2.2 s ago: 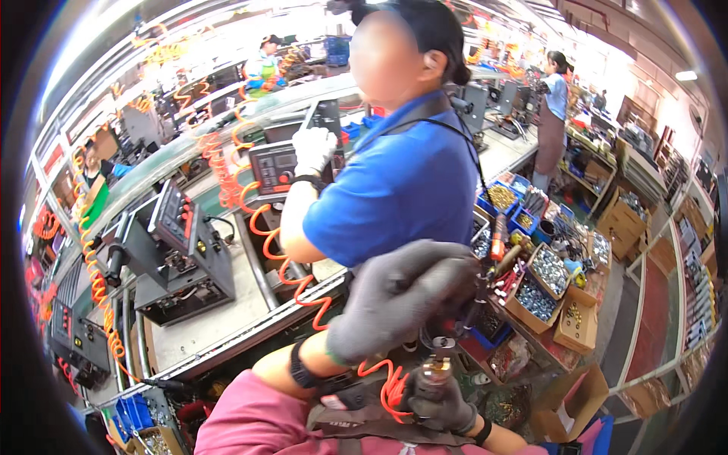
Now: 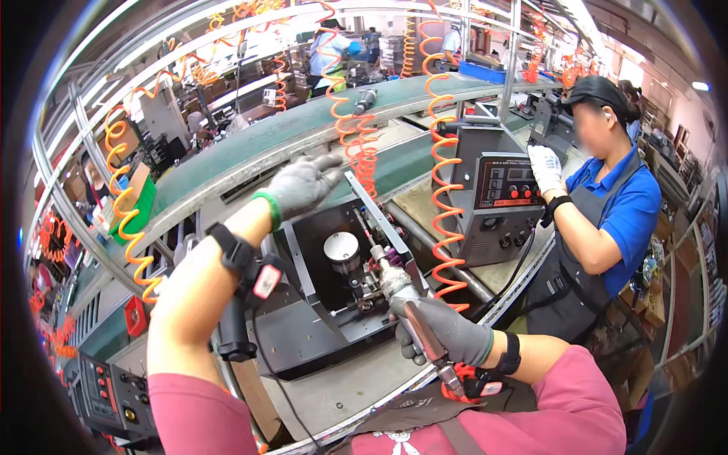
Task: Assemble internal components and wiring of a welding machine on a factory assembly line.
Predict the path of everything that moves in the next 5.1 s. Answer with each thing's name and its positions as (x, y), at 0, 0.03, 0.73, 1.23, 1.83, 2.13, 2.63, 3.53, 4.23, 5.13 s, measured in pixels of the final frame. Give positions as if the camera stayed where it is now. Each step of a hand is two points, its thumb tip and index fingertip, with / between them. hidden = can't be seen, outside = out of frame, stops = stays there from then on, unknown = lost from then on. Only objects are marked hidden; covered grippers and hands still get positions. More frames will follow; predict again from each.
silver pneumatic screwdriver: (407, 307) (406, 305) (407, 307) (403, 310) (402, 311) (389, 303) (395, 297) (396, 305) (400, 292) (395, 305)
orange coiled air hose: (446, 193) (444, 192) (429, 179) (425, 183) (422, 184) (388, 167) (393, 159) (403, 161) (414, 158) (407, 167)
left hand: (339, 175)/(336, 162) (343, 175)/(341, 163) (358, 188)/(363, 184) (338, 217)/(359, 188) (343, 215)/(364, 186) (345, 210)/(365, 183) (350, 206)/(371, 182) (348, 205)/(367, 185) (351, 206)/(366, 187) (370, 171)/(367, 190)
right hand: (395, 306)/(394, 324) (395, 305)/(393, 322) (400, 308)/(391, 323) (390, 314)/(391, 324) (397, 291)/(384, 319) (397, 277)/(369, 308) (396, 264)/(381, 300) (379, 276)/(384, 311) (380, 273)/(388, 314) (380, 289)/(378, 304)

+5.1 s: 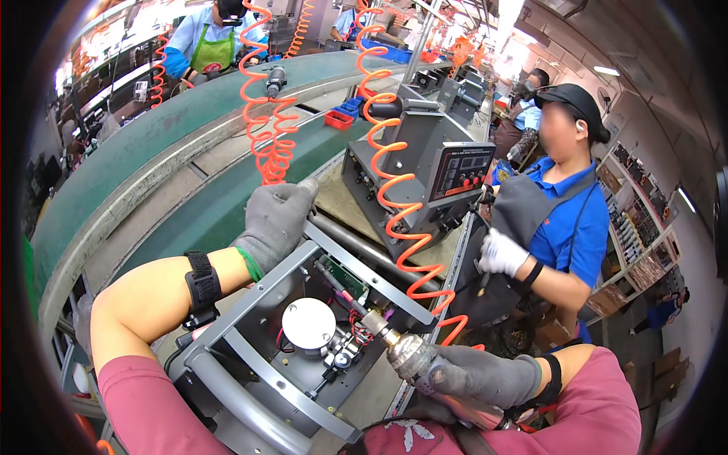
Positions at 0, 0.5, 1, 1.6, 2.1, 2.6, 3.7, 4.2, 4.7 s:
silver pneumatic screwdriver: (423, 366) (411, 388) (438, 405) (386, 388) (402, 394) (418, 397) stops
welding machine with wire-feed motor: (293, 347) (280, 361) (266, 374) (266, 374) (266, 374) (266, 374) (270, 366) (259, 363) (253, 358)
orange coiled air hose: (392, 182) (386, 198) (437, 230) (354, 208) (356, 229) (372, 161) stops
left hand: (313, 183)/(307, 211) (303, 201)/(296, 225) (245, 248)/(227, 232) unknown
right hand: (433, 370)/(392, 369) (412, 385)/(402, 404) (453, 426)/(430, 397) (398, 393)/(379, 383) (394, 395)/(385, 389) (352, 259)/(338, 237) (389, 262)/(368, 264) (389, 305)/(371, 298) (390, 339)/(389, 315)

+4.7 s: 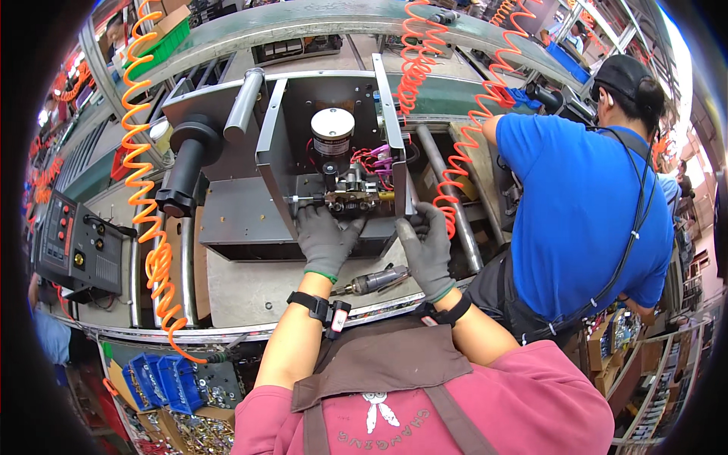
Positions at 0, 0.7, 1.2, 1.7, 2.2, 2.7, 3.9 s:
silver pneumatic screwdriver: (375, 281) (375, 281) (375, 281) (375, 281) (375, 281) (375, 281) (337, 291)
welding machine with wire-feed motor: (298, 165) (301, 165) (302, 134) (295, 150) (285, 167) (240, 171) (207, 184)
orange coiled air hose: (472, 131) (472, 131) (472, 131) (472, 131) (472, 131) (472, 131) (464, 168)
left hand: (359, 222)/(325, 214) (275, 226)/(275, 233) (274, 170)/(275, 177) (276, 198)/(275, 202) (279, 246)/(282, 251) (290, 328)/(287, 328) (311, 340)/(307, 342)
right hand: (401, 224)/(417, 206) (403, 200)/(412, 150) (394, 120)/(402, 94) (398, 157)/(404, 117) (382, 200)/(392, 156) (333, 259)/(330, 203) (365, 298)/(361, 292)

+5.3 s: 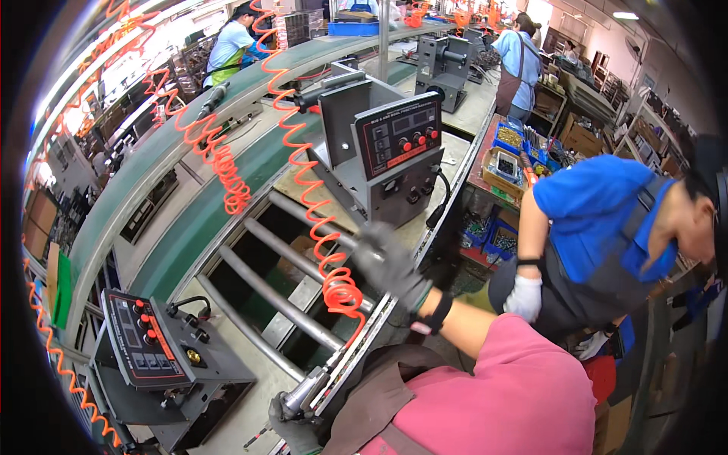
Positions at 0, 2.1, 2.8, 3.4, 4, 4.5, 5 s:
silver pneumatic screwdriver: (303, 394) (337, 367) (335, 391) (316, 69) (226, 141) (274, 101) (313, 75)
welding machine with loose wiring: (375, 148) (375, 148) (375, 148) (224, 300) (223, 292) (227, 287) (244, 252)
orange coiled air hose: (307, 188) (237, 218) (160, 273) (159, 188) (147, 231) (135, 238) (123, 245)
left hand: (271, 401)/(284, 396) (264, 398)/(287, 379) (336, 433)/(308, 374) (321, 338)/(261, 369) (308, 332)/(253, 367) (307, 344)/(255, 378) (302, 367)/(263, 386)
right hand: (361, 253)/(365, 238) (344, 298)/(331, 300) (357, 314)/(332, 320) outside/(318, 8) (186, 96)/(175, 112) unknown

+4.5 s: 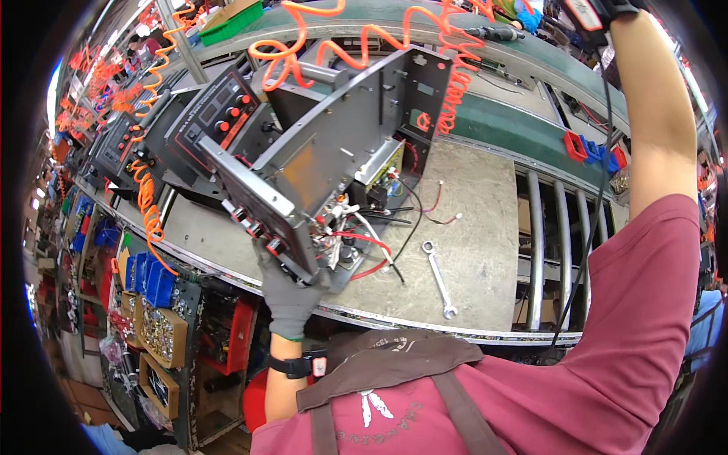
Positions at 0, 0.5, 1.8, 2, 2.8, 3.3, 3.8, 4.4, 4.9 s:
silver pneumatic screwdriver: (535, 90) (596, 118) (459, 237) (459, 237) (459, 237) (459, 237) (459, 237) (459, 237) (471, 238)
welding machine with loose wiring: (324, 171) (336, 170) (320, 175) (319, 176) (318, 174) (319, 161) (309, 168) (349, 190) (358, 180)
orange coiled air hose: (309, 55) (291, 50) (314, 142) (314, 142) (314, 142) (314, 142) (314, 142) (314, 142) (335, 138)
left hand: (322, 271)/(261, 237) (291, 278)/(257, 247) (323, 282)/(292, 265) (322, 283)/(290, 262) (317, 291)/(294, 265) (212, 197)/(228, 191) (224, 187)/(246, 174) (278, 269)/(279, 248) (282, 144)/(287, 96)

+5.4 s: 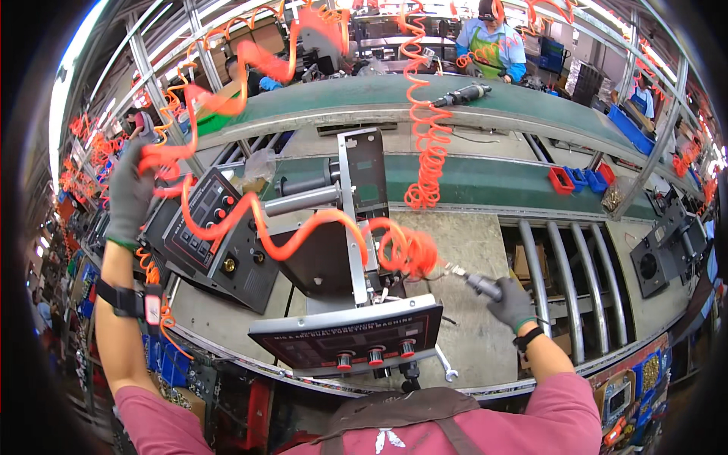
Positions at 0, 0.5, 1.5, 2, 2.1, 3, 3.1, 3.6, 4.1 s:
silver pneumatic screwdriver: (491, 290) (552, 315) (471, 326) (471, 326) (471, 326) (471, 326) (471, 326) (471, 326) hidden
welding machine with loose wiring: (341, 267) (341, 267) (351, 287) (370, 273) (371, 273) (404, 261) (398, 269) (379, 272) (373, 275)
silver combination wrench: (445, 363) (445, 363) (445, 363) (422, 382) (436, 401) (534, 265) (529, 257) (516, 263) (412, 381)
orange coiled air hose: (256, 210) (597, 226) (436, 204) stops
left hand: (156, 163)/(160, 143) (233, 202)/(243, 186) (305, 308)/(320, 305) (311, 291)/(324, 291) (321, 307)/(333, 306) (324, 295)/(332, 298) (320, 307)/(330, 311) (310, 332)/(317, 333) (400, 371)/(394, 362)
right hand: (494, 302)/(500, 284) (533, 323)/(536, 321) (440, 356)/(447, 355) (414, 384)/(416, 386) (438, 378)/(431, 384) (515, 260)/(511, 268) (510, 254)/(507, 263) (513, 258)/(501, 262) (429, 384)/(421, 374)

